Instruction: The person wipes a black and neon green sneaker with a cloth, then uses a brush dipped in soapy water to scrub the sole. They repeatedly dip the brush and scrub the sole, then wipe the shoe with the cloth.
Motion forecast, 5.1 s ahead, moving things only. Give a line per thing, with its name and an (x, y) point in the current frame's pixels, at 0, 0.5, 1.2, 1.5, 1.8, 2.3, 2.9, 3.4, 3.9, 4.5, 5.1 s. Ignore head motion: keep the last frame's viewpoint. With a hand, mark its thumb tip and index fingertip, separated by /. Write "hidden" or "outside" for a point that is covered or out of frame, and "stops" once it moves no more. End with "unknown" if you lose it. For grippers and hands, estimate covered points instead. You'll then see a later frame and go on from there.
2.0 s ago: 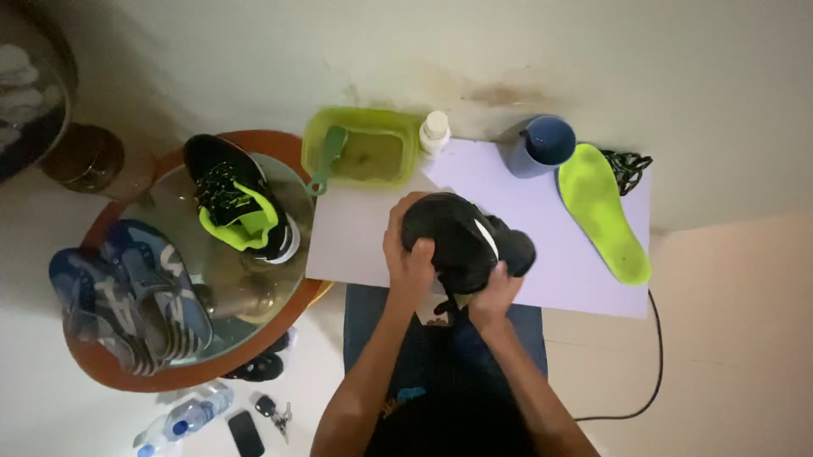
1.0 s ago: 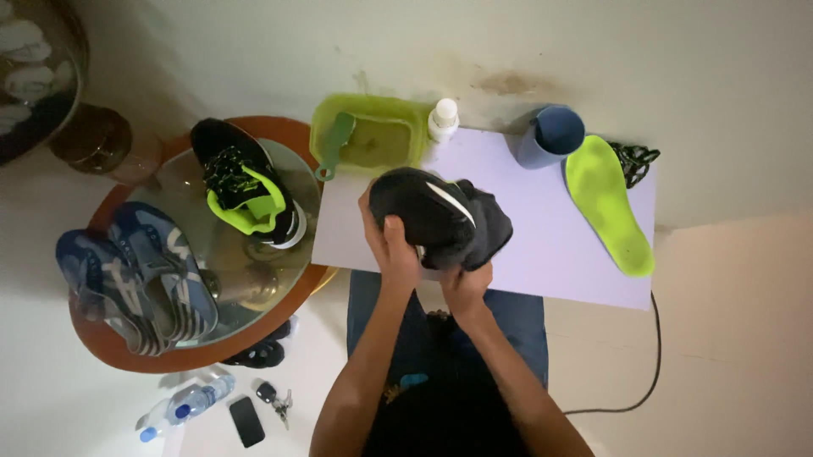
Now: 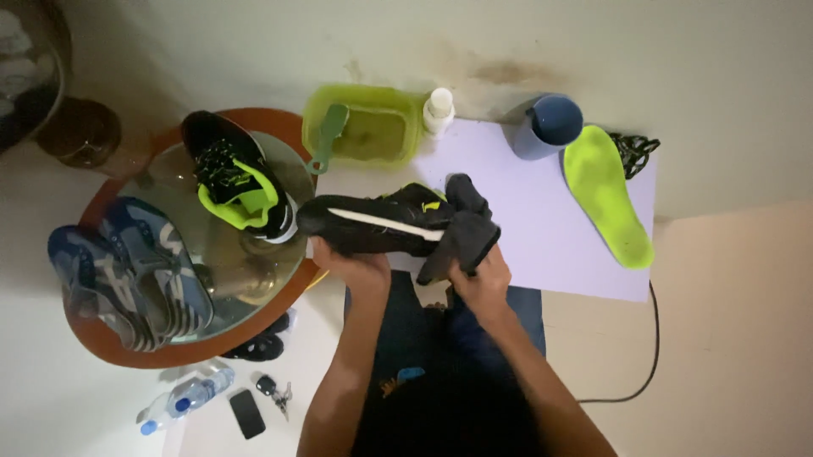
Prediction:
black and neon green sneaker without laces: (379, 222) (394, 217) (413, 223) (412, 223) (411, 221) (416, 218) (413, 223) (414, 222) (417, 232) (421, 227) (426, 232)
grey and olive green cloth: (465, 235) (484, 235) (502, 233) (501, 235) (497, 229) (510, 231) (498, 234) (503, 235) (505, 240) (492, 239) (516, 232)
left hand: (306, 234)/(320, 200) (308, 218)/(333, 191) (339, 234)/(349, 201) (338, 233)/(349, 200) (336, 236)/(348, 204) (337, 226)/(347, 194) (341, 209)/(333, 210) (337, 219)/(327, 220) (348, 229)/(336, 229) (381, 231)/(363, 229) (374, 235)/(356, 228)
right hand: (460, 254)/(462, 242) (472, 249)/(482, 226) (490, 246)/(487, 249) (483, 251)/(501, 242) (484, 246)/(491, 244) (513, 247)/(503, 254) (486, 259)/(480, 246) (486, 255)/(502, 241) (488, 259)/(511, 226) (467, 259)/(463, 252) (517, 258)/(518, 256)

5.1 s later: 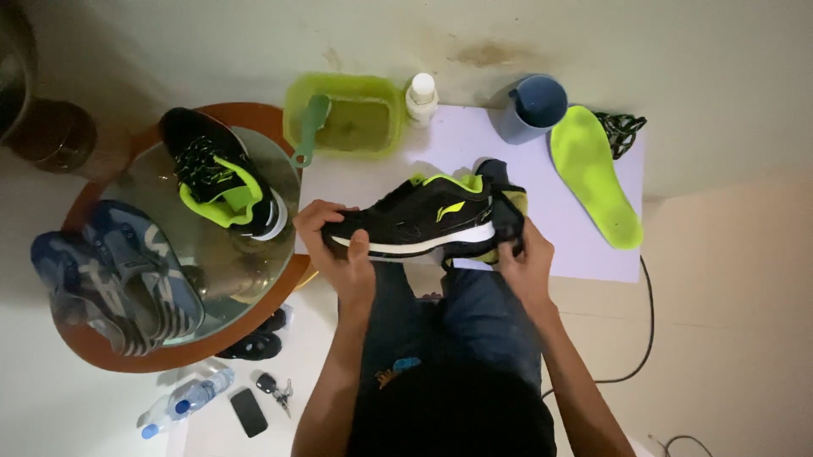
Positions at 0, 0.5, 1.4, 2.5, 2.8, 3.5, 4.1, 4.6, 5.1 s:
black and neon green sneaker without laces: (412, 218) (401, 216) (433, 221) (437, 222) (444, 208) (421, 175) (390, 156) (387, 155) (416, 151)
grey and olive green cloth: (506, 216) (505, 213) (489, 179) (493, 179) (499, 241) (501, 216) (513, 201) (541, 206) (541, 206)
small white bottle: (422, 96) (422, 96) (422, 96) (422, 96) (422, 96) hidden hidden hidden (474, 122)
left hand: (358, 224)/(341, 218) (326, 223)/(310, 208) (359, 223)/(357, 200) (402, 228)/(368, 187) (354, 209)/(364, 226) (359, 229)/(404, 262) (346, 226)/(392, 230) (345, 225)/(383, 230) (371, 213)/(416, 224)
right hand: (508, 242)/(508, 239) (515, 224)/(503, 216) (513, 224)/(499, 204) (520, 224)/(503, 205) (556, 209)/(525, 182) (546, 217)/(538, 194) (526, 173)/(522, 164) (416, 121)/(451, 81) (445, 144)/(468, 113)

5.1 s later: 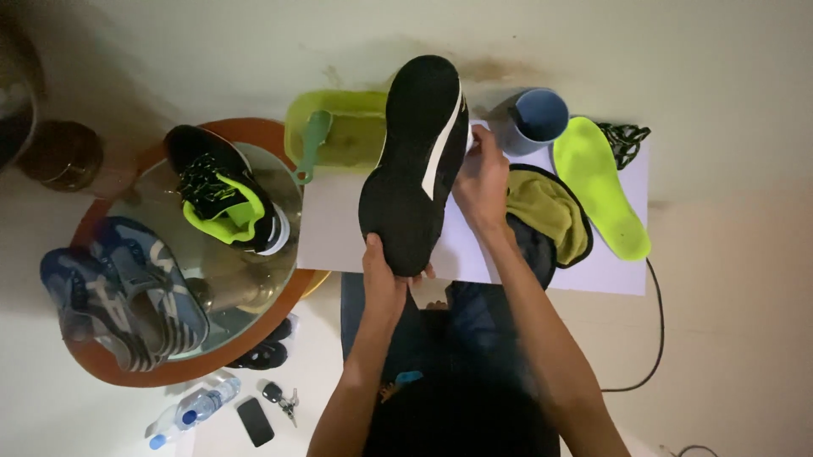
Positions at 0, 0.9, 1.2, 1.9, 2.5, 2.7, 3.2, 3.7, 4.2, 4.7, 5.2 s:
black and neon green sneaker without laces: (413, 168) (380, 165) (381, 166) (436, 166) (455, 182) (460, 182) (450, 182) (447, 182) (447, 182) (447, 182) (449, 189)
grey and olive green cloth: (546, 221) (467, 230) (471, 228) (545, 232) stops
green scrub brush: (313, 143) (313, 143) (313, 143) (313, 143) (313, 143) (313, 143) (313, 143) (322, 129) (326, 137) (320, 139) (312, 141)
left hand: (369, 230)/(414, 240) (339, 235)/(379, 234) (340, 232)/(379, 237) (398, 229)/(435, 236) (419, 235)/(444, 235) (426, 234)/(433, 230) (396, 217)/(379, 192) (320, 147)/(315, 152) (318, 146)/(321, 142) (362, 136)/(354, 123) (528, 115)/(526, 113)
right hand: (443, 158)/(465, 128) (402, 257)/(409, 247) (416, 269)/(416, 251) (505, 218)/(494, 189) (490, 176)/(494, 148) (460, 181)/(492, 144) (446, 189)/(486, 147) (446, 190)/(481, 138) (453, 181)/(480, 137) (469, 173)/(480, 138) (515, 170)/(502, 160)

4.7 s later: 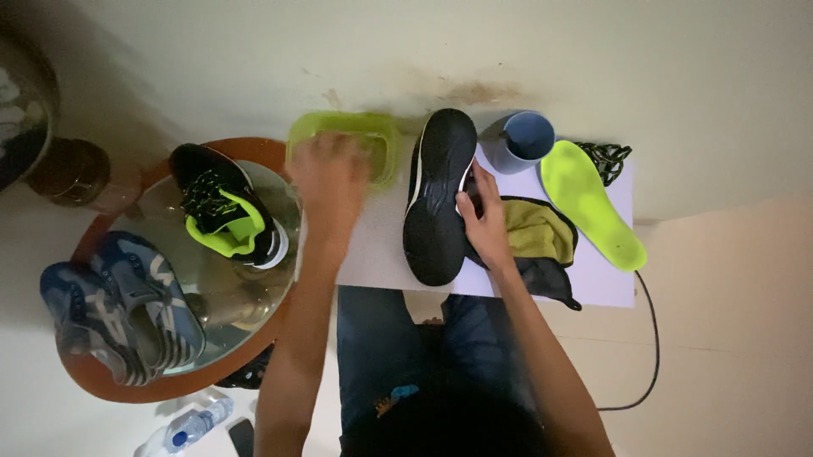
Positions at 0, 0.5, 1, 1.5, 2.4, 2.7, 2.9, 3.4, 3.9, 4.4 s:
black toothbrush: (507, 140) (520, 146) (493, 140) (492, 144) (347, 171) (352, 168) (352, 165) (387, 162) (453, 156) (440, 172)
left hand: (361, 156)/(353, 144) (516, 137)/(514, 135) (462, 135)/(471, 132) (454, 152)/(464, 137) (331, 190)/(330, 177) (347, 181)/(339, 177) (343, 181)/(339, 173) (366, 206)/(369, 188) (437, 195)/(438, 180) (428, 192)/(429, 186)
right hand: (462, 191)/(472, 158) (505, 188)/(493, 179) (502, 187)/(488, 179) (503, 190)/(545, 168) (504, 190)/(546, 167) (504, 195)/(534, 171) (500, 195)/(508, 184) (452, 195)/(483, 150) (441, 199)/(478, 147) (448, 197)/(476, 150)

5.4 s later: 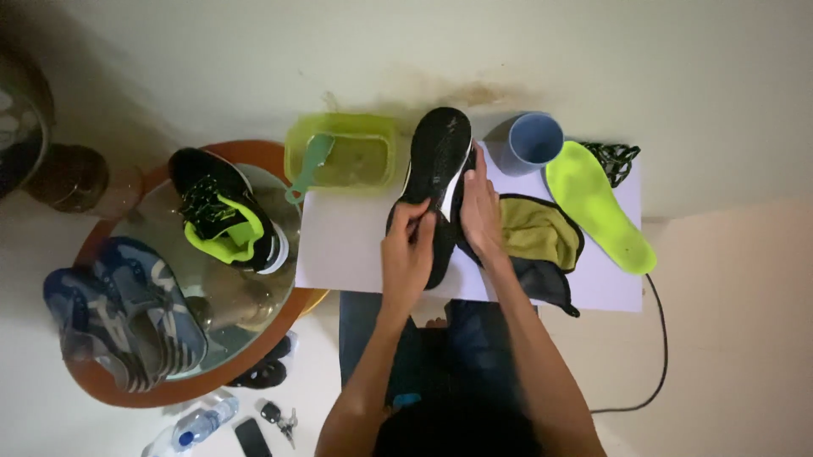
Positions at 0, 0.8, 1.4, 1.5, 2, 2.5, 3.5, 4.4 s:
black toothbrush: (431, 190) (429, 169) (428, 184) (425, 221) (417, 221) (417, 221) (422, 241) (424, 237)
left hand: (428, 212)/(430, 207) (419, 186)/(418, 184) (422, 198)/(424, 208) (417, 232)/(418, 243) (407, 244)/(407, 253) (408, 238)/(410, 241) (420, 266)/(417, 267) (425, 264)/(422, 256)
right hand: (471, 164)/(477, 137) (481, 165)/(475, 194) (482, 162)/(479, 186) (482, 163)/(478, 189) (480, 163)/(479, 189) (483, 166)/(478, 178) (484, 163)/(480, 180) (485, 161)/(479, 187)

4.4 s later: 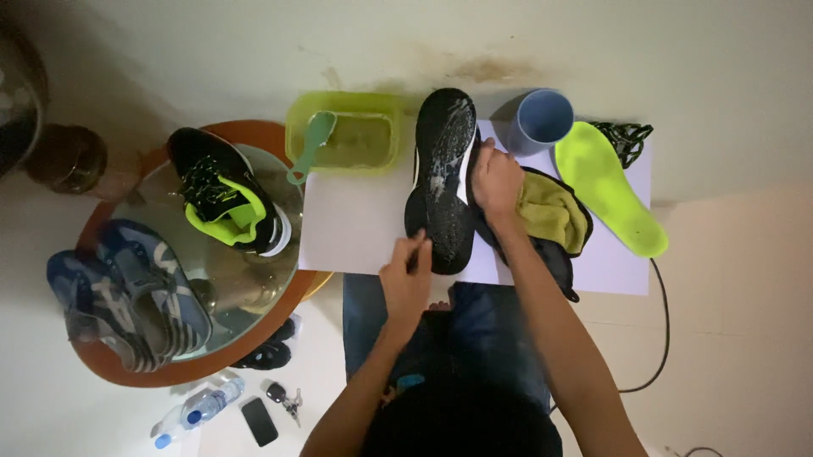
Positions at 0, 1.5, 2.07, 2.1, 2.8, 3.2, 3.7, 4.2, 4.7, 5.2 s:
black and neon green sneaker without laces: (443, 180) (444, 181) (446, 180) (447, 183) (450, 183) (445, 182) (444, 184) (441, 183) (453, 196) (447, 198)
black toothbrush: (427, 220) (411, 208) (411, 171) (413, 169) (425, 128) (429, 165) (406, 170) (395, 141) (441, 130) (434, 130)
left hand: (429, 247)/(425, 240) (404, 229)/(404, 233) (401, 187)/(406, 195) (404, 185)/(408, 194) (417, 145)/(419, 152) (420, 183)/(423, 184) (399, 181)/(401, 182) (380, 157)/(385, 154) (426, 137)/(424, 136) (422, 137)/(418, 142)
right hand: (489, 142)/(483, 170) (487, 143)/(484, 167) (485, 141)/(482, 166) (485, 140)/(482, 166) (487, 143)/(484, 168) (484, 141)/(480, 169) (486, 138)/(479, 163) (460, 149)/(500, 107) (446, 166)/(474, 115) (435, 170)/(466, 113)

